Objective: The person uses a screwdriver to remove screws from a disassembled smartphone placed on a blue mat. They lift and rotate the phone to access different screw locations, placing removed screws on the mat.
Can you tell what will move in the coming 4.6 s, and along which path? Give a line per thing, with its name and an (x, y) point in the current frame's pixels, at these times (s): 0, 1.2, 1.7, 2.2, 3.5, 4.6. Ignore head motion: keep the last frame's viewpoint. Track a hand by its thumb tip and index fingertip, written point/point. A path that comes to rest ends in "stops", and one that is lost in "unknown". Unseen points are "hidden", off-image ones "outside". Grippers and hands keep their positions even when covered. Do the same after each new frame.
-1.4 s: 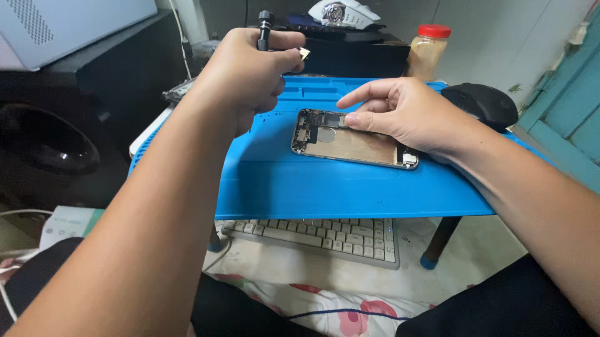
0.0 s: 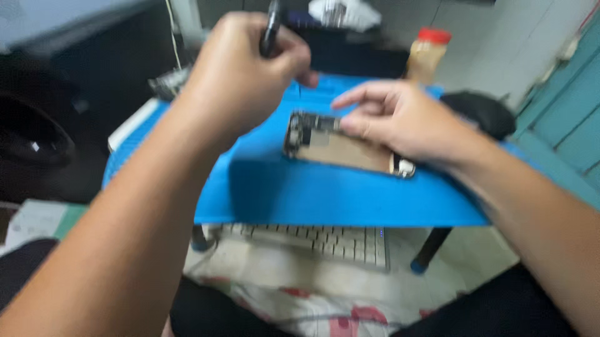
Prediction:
opened smartphone housing: (349, 145) (333, 127) stops
black precision screwdriver: (269, 34) (289, 28) (303, 37) (303, 37) (319, 53) (311, 63)
left hand: (297, 59)/(311, 77) (326, 69)/(331, 61) (330, 85)/(331, 74) (330, 80)/(334, 73) (330, 96)/(340, 92) (319, 87)/(310, 98)
right hand: (341, 125)/(331, 110) (336, 107)/(333, 96) (337, 107)/(345, 99) (338, 106)/(346, 99) (338, 108)/(353, 101) (340, 107)/(349, 97)

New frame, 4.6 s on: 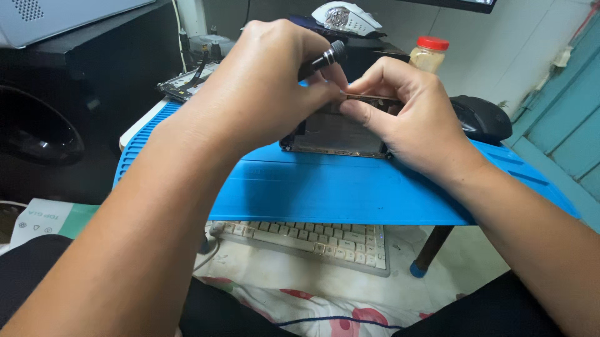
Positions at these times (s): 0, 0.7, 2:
opened smartphone housing: (337, 127) (355, 136) (346, 150)
left hand: (323, 88)/(315, 97) (198, 12)/(232, 23) outside/(250, 28)
right hand: (343, 108)/(352, 97) (352, 113)/(347, 112) (341, 133)/(336, 133)

